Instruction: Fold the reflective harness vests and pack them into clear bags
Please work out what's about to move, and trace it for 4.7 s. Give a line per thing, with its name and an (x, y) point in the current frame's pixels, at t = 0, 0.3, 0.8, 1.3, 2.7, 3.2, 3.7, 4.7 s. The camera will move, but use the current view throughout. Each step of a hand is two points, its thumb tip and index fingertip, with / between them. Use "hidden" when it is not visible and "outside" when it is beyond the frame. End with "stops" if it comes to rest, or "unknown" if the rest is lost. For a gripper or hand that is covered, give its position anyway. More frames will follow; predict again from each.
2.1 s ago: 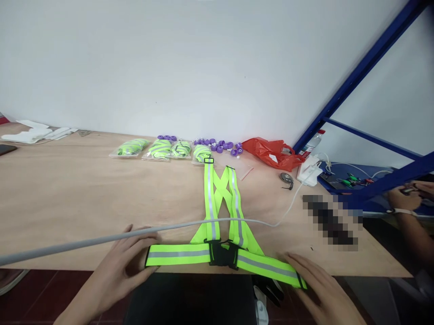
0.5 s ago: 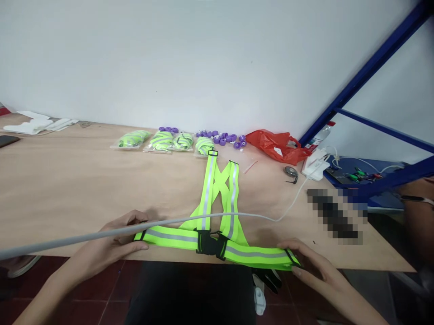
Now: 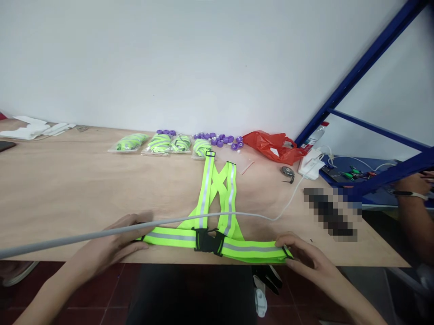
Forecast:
left hand: (147, 242)/(158, 223) (142, 244)/(154, 228) (142, 247)/(152, 233) (149, 250)/(166, 234) unknown
right hand: (283, 256)/(276, 247) (276, 260)/(274, 256) (274, 256)/(270, 252) (265, 256)/(260, 224) (233, 166)/(232, 164) (230, 167)/(229, 164) (227, 158)/(228, 155) (222, 158)/(223, 155)

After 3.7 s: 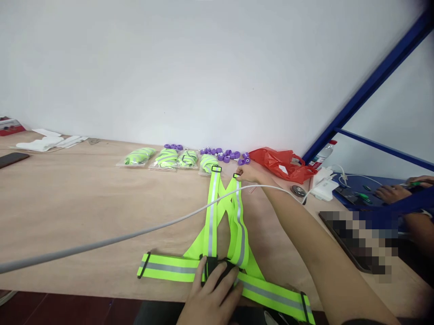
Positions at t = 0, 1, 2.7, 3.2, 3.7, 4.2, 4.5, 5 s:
neon yellow reflective harness vest: (222, 246) (222, 248) (228, 257) stops
left hand: (243, 322)/(240, 284) (238, 297)/(241, 288) (239, 303)/(242, 291) unknown
right hand: (234, 175)/(235, 172) (228, 175)/(229, 171) (217, 177)/(213, 174) (212, 179)/(211, 174) (210, 176)/(210, 172) (217, 180)/(215, 172) (232, 213)/(230, 196) (235, 260)/(230, 232)

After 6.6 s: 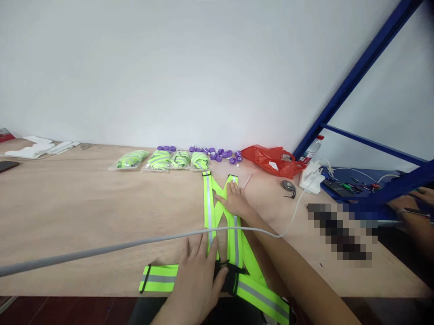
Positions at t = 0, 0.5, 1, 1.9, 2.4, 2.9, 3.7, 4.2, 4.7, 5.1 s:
left hand: (223, 264)/(219, 238) (227, 176)/(224, 171) (230, 177)/(228, 172) (235, 180)/(235, 176) (239, 179)/(238, 176) (235, 178)/(233, 174) (230, 176)/(229, 172) (234, 178)/(232, 175) stops
right hand: (215, 194)/(228, 182) (216, 194)/(228, 182) (216, 195)/(224, 183) (236, 177)/(239, 175) (239, 178)/(242, 178) (236, 179)/(241, 177) (229, 190)/(231, 181) (220, 198)/(225, 186) stops

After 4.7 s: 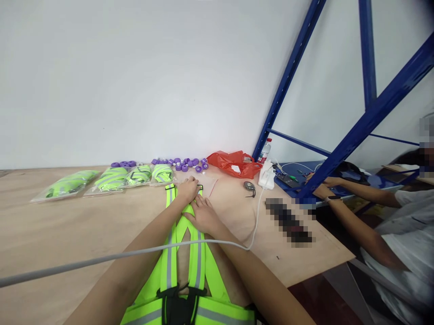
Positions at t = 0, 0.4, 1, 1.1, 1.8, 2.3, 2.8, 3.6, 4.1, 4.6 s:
neon yellow reflective harness vest: (182, 275) (183, 275) (183, 276) (182, 277) (180, 272) (180, 272) (177, 276) (169, 263) (176, 261) (180, 262)
left hand: (200, 187)/(198, 182) (200, 188)/(198, 182) (195, 187)/(194, 180) (189, 187)/(189, 180) (153, 208)/(158, 199) (151, 229)/(157, 217) outside/(130, 303) (77, 318)/(97, 302) outside/(104, 304) unknown
right hand: (184, 213)/(189, 199) (183, 213)/(190, 198) (184, 213)/(189, 198) (184, 213)/(189, 198) (185, 213)/(189, 198) (181, 209)/(183, 195) (216, 272)/(206, 250) (238, 281)/(222, 283) (251, 265)/(230, 253) (258, 289)/(235, 263)

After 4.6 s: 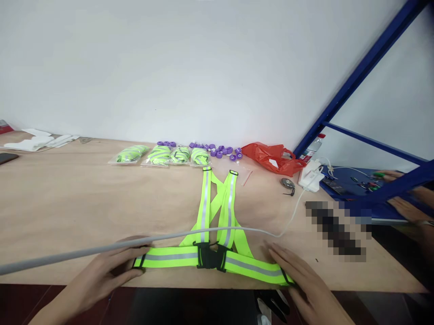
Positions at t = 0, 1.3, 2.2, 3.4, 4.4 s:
right hand: (290, 280)/(270, 251) (248, 250)/(235, 231) (203, 170)/(204, 166) (210, 169)/(205, 164) (210, 164)/(205, 156)

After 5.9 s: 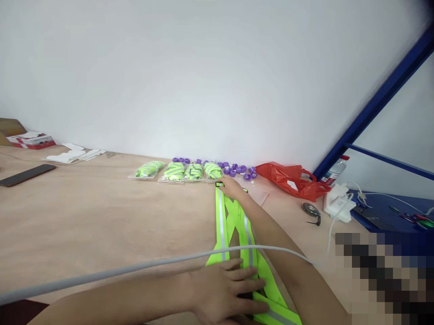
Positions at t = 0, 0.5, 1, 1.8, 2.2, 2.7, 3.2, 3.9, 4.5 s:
neon yellow reflective harness vest: (233, 262) (233, 260) (233, 264) (232, 270) (231, 271) (233, 272) (235, 273) (235, 279) (238, 283)
left hand: (242, 320)/(265, 307) (246, 324)/(264, 306) (231, 321)/(237, 300) outside/(237, 299) outside/(237, 300) outside/(241, 300) outside/(246, 303) (230, 318)/(242, 281) (201, 280)/(213, 264)

